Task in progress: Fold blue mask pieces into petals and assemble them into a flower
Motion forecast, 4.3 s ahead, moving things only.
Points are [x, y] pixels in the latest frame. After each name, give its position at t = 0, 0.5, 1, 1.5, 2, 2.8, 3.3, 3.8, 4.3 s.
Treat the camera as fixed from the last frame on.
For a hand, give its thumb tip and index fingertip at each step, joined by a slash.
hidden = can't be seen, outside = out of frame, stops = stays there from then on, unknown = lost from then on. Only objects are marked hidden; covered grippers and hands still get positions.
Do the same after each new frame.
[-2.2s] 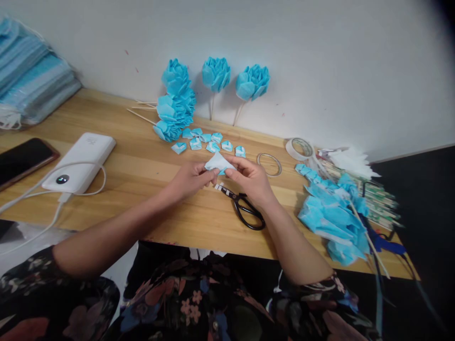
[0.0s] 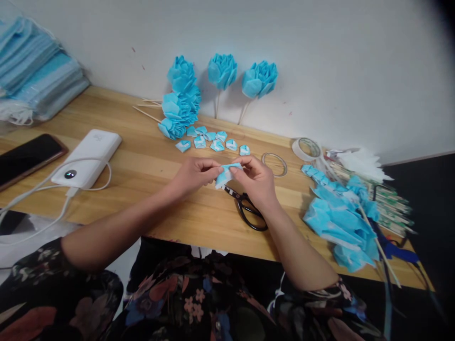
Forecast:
blue and white mask piece (petal): [226, 173] [224, 174] [223, 174] [223, 170] [223, 173] [224, 173] [221, 160] [227, 163] [227, 159]
left hand: [223, 169]/[220, 178] [224, 167]/[217, 178] [225, 168]/[220, 175] [221, 162]/[216, 171] [223, 166]/[218, 175] [226, 167]/[220, 174] [221, 155]/[215, 164] [223, 161]/[221, 168] [223, 161]/[218, 171]
right hand: [231, 169]/[231, 167] [236, 172]/[229, 174] [236, 172]/[227, 174] [238, 170]/[228, 161] [229, 169]/[226, 158] [233, 164]/[231, 156] [227, 170]/[225, 171] [223, 172]/[228, 175] [230, 169]/[231, 172]

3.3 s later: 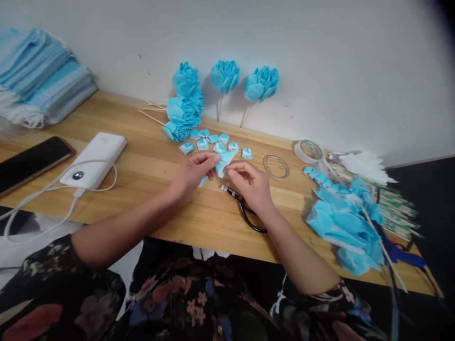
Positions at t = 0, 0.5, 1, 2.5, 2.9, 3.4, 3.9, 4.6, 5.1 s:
blue and white mask piece (petal): [224, 162] [230, 165] [229, 161] [233, 166] [235, 164] [234, 163] [228, 169] stops
left hand: [224, 157]/[218, 166] [226, 163]/[224, 170] [226, 163]/[221, 173] [228, 162]/[222, 172] [219, 151]/[219, 159] [227, 161]/[227, 161] [229, 171]/[219, 176] [229, 174]/[218, 179] [231, 175]/[220, 178]
right hand: [229, 171]/[227, 173] [226, 173]/[231, 177] [233, 171]/[234, 174] [234, 168]/[236, 174] [238, 163]/[239, 171] [236, 164]/[237, 171] [230, 170]/[231, 176] [243, 161]/[232, 167] [231, 172]/[231, 158]

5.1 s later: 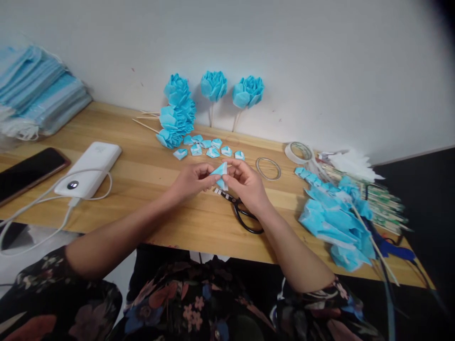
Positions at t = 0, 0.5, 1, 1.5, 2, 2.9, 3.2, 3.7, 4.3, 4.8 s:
right hand: [223, 176]/[222, 162] [220, 182]/[217, 178] [220, 177]/[223, 179] [221, 176]/[220, 167] [221, 175]/[222, 177] [225, 177]/[219, 178] [228, 176]/[215, 177] [230, 175]/[214, 176] [228, 170]/[223, 178] [223, 178]/[223, 181]

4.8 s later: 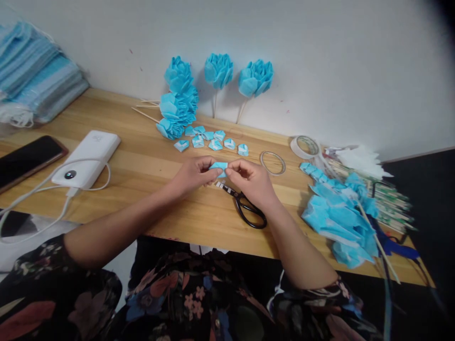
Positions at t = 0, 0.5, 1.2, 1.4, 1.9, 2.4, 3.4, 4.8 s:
left hand: [222, 173]/[213, 177] [225, 169]/[218, 174] [223, 171]/[217, 174] [224, 175]/[216, 174] [220, 169]/[213, 170] [220, 165]/[213, 166] [221, 175]/[214, 178] [221, 172]/[216, 175]
right hand: [226, 172]/[226, 174] [227, 171]/[228, 177] [227, 170]/[228, 175] [227, 170]/[228, 175] [240, 159]/[232, 156] [231, 195]/[226, 192] [235, 176]/[228, 173] [227, 176]/[219, 173]

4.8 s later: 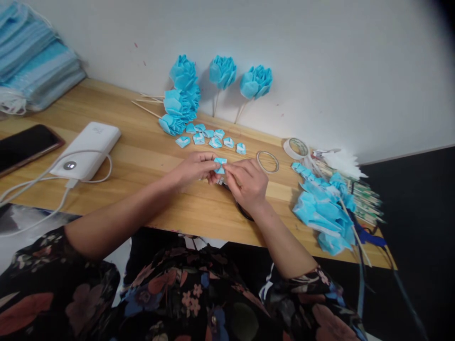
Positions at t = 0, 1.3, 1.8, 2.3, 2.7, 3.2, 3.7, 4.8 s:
blue and white mask piece (petal): [220, 167] [226, 161] [228, 161] [226, 163] [227, 163] [221, 152] [222, 154] [228, 166]
left hand: [223, 168]/[219, 170] [230, 169]/[220, 172] [225, 165]/[216, 170] [225, 163]/[217, 168] [228, 167]/[219, 170] [219, 157]/[212, 161] [220, 158]/[213, 166] [227, 168]/[219, 178]
right hand: [229, 171]/[222, 168] [228, 165]/[223, 152] [230, 166]/[226, 152] [233, 163]/[227, 152] [230, 164]/[228, 152] [230, 184]/[226, 186] [230, 184]/[227, 187] [239, 167]/[233, 168]

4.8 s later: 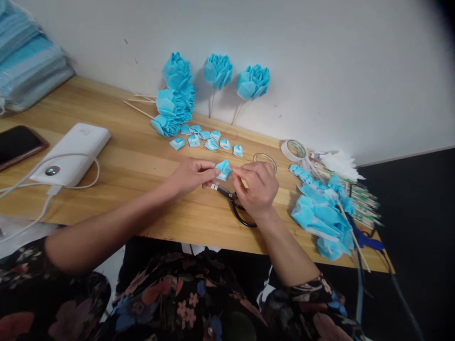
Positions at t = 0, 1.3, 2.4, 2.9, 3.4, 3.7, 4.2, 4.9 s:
blue and white mask piece (petal): [223, 170] [221, 163] [224, 168] [226, 172] [223, 160] [222, 159] [212, 147] [207, 141]
small blue mask piece: [194, 181] [194, 181] [194, 181] [194, 181] [194, 181] [194, 181] [194, 181] [193, 171]
left hand: [223, 173]/[213, 183] [219, 164]/[211, 173] [219, 171]/[213, 173] [220, 175]/[214, 178] [217, 159]/[209, 171] [222, 164]/[218, 163] [210, 151]/[202, 157] [205, 143]/[197, 149]
right hand: [235, 171]/[229, 172] [228, 161]/[222, 145] [228, 162]/[225, 148] [230, 161]/[222, 150] [224, 167]/[222, 148] [223, 169]/[221, 149] [227, 166]/[220, 154] [203, 171]/[201, 175]

